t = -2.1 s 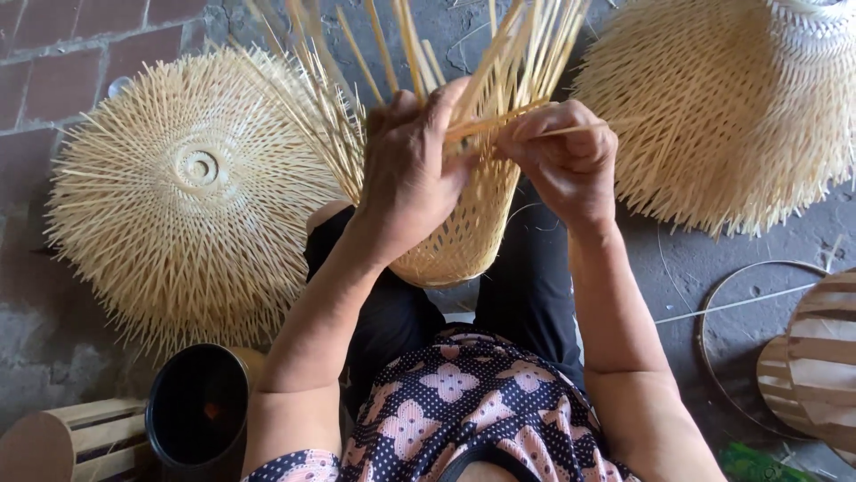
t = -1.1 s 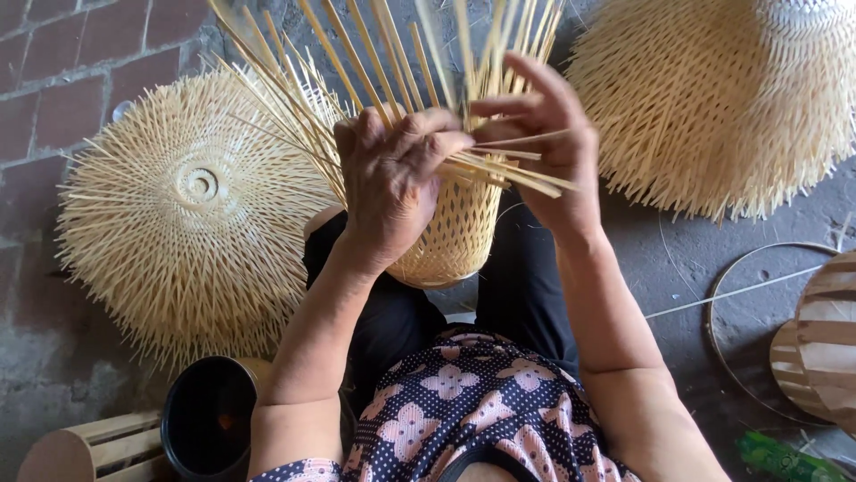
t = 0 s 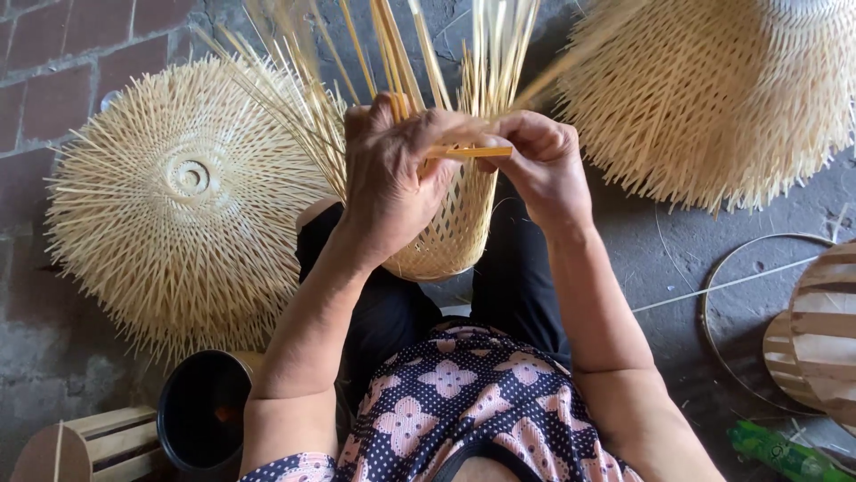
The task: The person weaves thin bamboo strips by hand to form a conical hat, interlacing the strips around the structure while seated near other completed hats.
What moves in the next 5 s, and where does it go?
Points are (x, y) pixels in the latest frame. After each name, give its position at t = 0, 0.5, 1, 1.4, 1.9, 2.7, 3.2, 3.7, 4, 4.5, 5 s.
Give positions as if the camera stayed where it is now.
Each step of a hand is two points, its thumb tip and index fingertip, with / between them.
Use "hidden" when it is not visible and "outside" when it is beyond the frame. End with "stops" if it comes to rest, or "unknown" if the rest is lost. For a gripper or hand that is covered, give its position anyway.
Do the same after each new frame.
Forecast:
partly woven bamboo cone with long loose strips: (449, 185) (446, 180) (446, 177) (437, 179) (433, 174) (433, 175) (435, 171) (425, 170) (406, 173) (405, 178) (397, 170)
left hand: (470, 152)/(467, 115) (462, 139)/(444, 111) (456, 140)/(438, 108) (460, 145)/(443, 129) (450, 139)/(433, 118) (440, 133)/(419, 125) (422, 126)/(415, 118) (416, 138)/(413, 142) (413, 121)/(388, 113) (405, 124)/(381, 119) (316, 143)/(277, 119)
right hand: (482, 141)/(481, 137) (495, 99)/(497, 92) (476, 103)/(470, 97) (468, 105)/(467, 76) (451, 108)/(455, 87) (433, 106)/(448, 95) (426, 95)/(437, 72) (416, 104)/(423, 73) (394, 107)/(404, 88) (407, 114)/(407, 93) (408, 92)/(399, 81)

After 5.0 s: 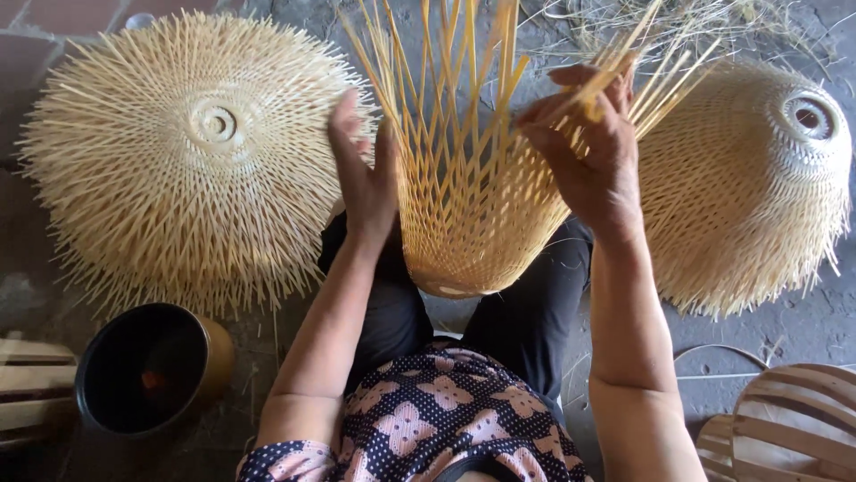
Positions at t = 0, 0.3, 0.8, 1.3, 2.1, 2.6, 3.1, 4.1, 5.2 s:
partly woven bamboo cone with long loose strips: (475, 185) (497, 191) (502, 178) (513, 180) (503, 179) (497, 179) (492, 183) (486, 174) (482, 179)
left hand: (401, 134)/(367, 98) (415, 171)/(405, 136) (500, 221)/(485, 184) (528, 234)/(515, 185) (530, 228)/(521, 191) (518, 225)/(503, 177) (514, 233)/(483, 184) (525, 296)/(481, 206) (492, 248)/(464, 195)
right hand: (526, 125)/(528, 113) (599, 131)/(608, 123) (550, 117)/(563, 94) (525, 144)/(567, 64) (572, 128)/(583, 106) (542, 115)/(556, 100) (529, 127)/(555, 123) (532, 112)/(542, 91) (509, 125)/(534, 117)

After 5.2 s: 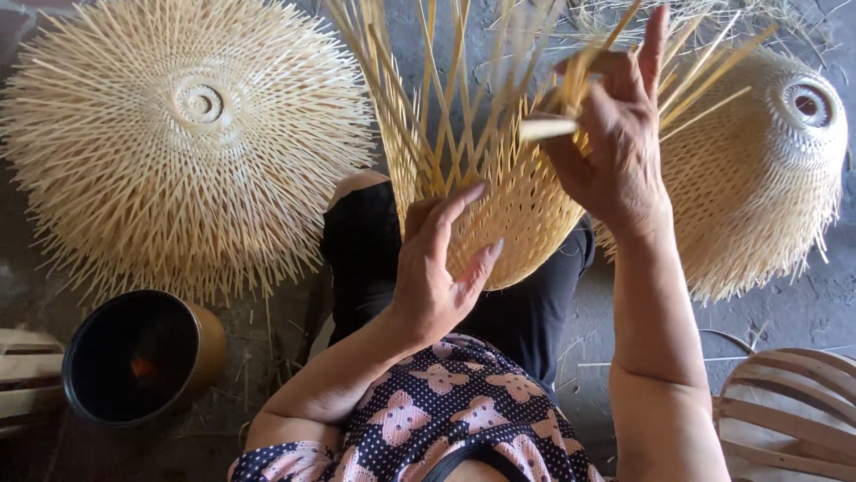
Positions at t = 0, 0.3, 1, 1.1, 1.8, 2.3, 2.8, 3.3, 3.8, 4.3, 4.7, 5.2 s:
partly woven bamboo cone with long loose strips: (490, 171) (492, 172) (494, 169) (491, 172) (487, 172) (483, 174) (482, 171) (477, 173) (472, 177) (493, 177) stops
left hand: (497, 244)/(471, 188) (493, 239)/(467, 186) (497, 246)/(475, 189) (497, 245)/(474, 191) (486, 240)/(466, 193) (493, 242)/(477, 199) (493, 243)/(475, 203) (467, 231)/(439, 192) (458, 231)/(435, 197) (454, 199)/(443, 170) (464, 208)/(450, 181) (475, 181)/(451, 121)
right hand: (520, 114)/(547, 107) (513, 120)/(547, 88) (524, 124)/(540, 101) (521, 119)/(548, 107) (525, 114)/(542, 67) (513, 106)/(542, 114) (517, 114)/(533, 79) (494, 106)/(510, 78) (539, 98)/(549, 111) (553, 88)/(561, 87) (560, 88)/(570, 63) (549, 99)/(555, 77)

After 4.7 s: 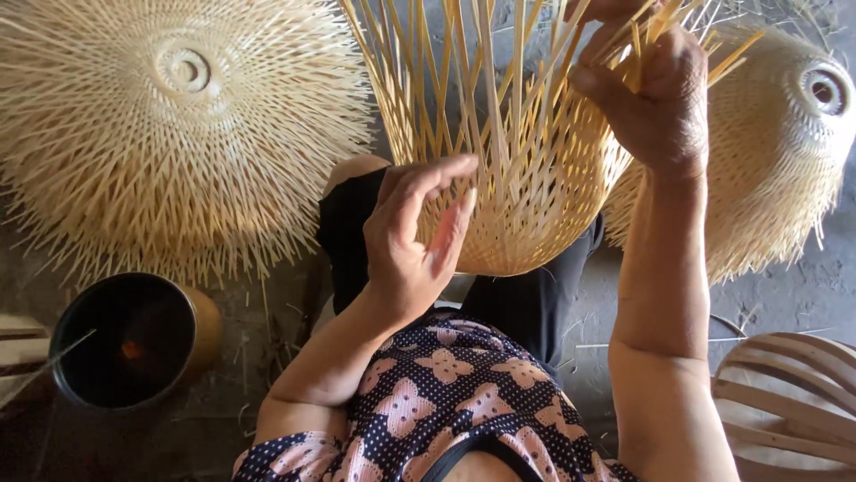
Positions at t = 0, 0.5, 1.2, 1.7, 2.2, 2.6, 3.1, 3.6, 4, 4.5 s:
left hand: (475, 189)/(465, 160) (489, 162)/(470, 95) (477, 161)/(466, 120) (478, 159)/(465, 153) (473, 164)/(459, 140) (484, 175)/(472, 150) (497, 184)/(479, 122) (471, 177)/(477, 186) (483, 189)/(494, 192) (495, 199)/(496, 205)
right hand: (580, 66)/(593, 40) (570, 77)/(578, 54) (574, 76)/(582, 37) (587, 71)/(597, 19) (580, 77)/(588, 56) (579, 80)/(580, 57) (573, 81)/(579, 48) (575, 74)/(590, 62) (558, 98)/(572, 75) (531, 150)/(552, 120)

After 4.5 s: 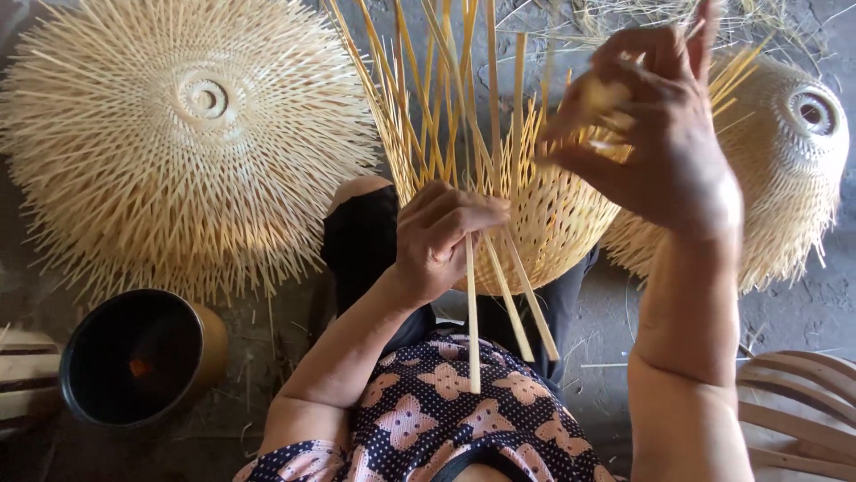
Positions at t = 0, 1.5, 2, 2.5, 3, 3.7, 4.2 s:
left hand: (494, 213)/(495, 219) (500, 234)/(496, 235) (503, 213)/(498, 202) (481, 206)/(491, 195) (490, 211)/(496, 213) (502, 216)/(487, 201) (502, 215)/(495, 207)
right hand: (526, 166)/(545, 138) (491, 189)/(501, 166) (541, 205)/(548, 191) (544, 123)/(565, 105) (562, 122)/(581, 121) (547, 176)/(554, 63) (493, 176)/(509, 152)

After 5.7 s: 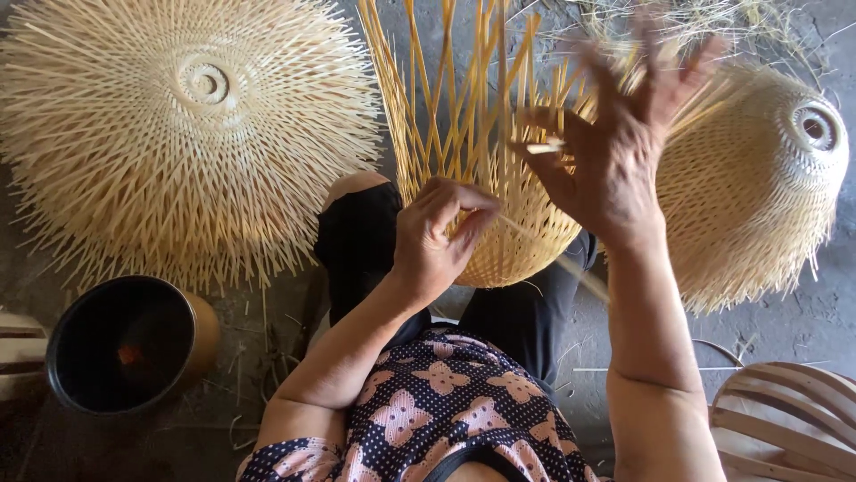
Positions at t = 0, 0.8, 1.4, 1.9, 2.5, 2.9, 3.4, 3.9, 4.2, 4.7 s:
partly woven bamboo cone with long loose strips: (495, 177) (517, 167) (495, 167) (492, 165) (516, 172) (530, 173) (526, 168) (517, 163) stops
left hand: (495, 208)/(486, 207) (473, 163)/(462, 136) (480, 191)/(448, 160) (481, 178)/(454, 158) (522, 201)/(520, 162) (526, 196)/(530, 163) (528, 199)/(531, 196) (530, 200)/(525, 199) (525, 200)/(522, 199) (510, 199)/(503, 188)
right hand: (504, 139)/(532, 106) (573, 142)/(579, 104) (528, 148)/(537, 113) (543, 134)/(553, 114) (574, 145)/(579, 114) (558, 132)/(580, 119) (542, 152)/(555, 126) (519, 170)/(535, 136) (536, 184)/(548, 164) (535, 158)/(558, 122)

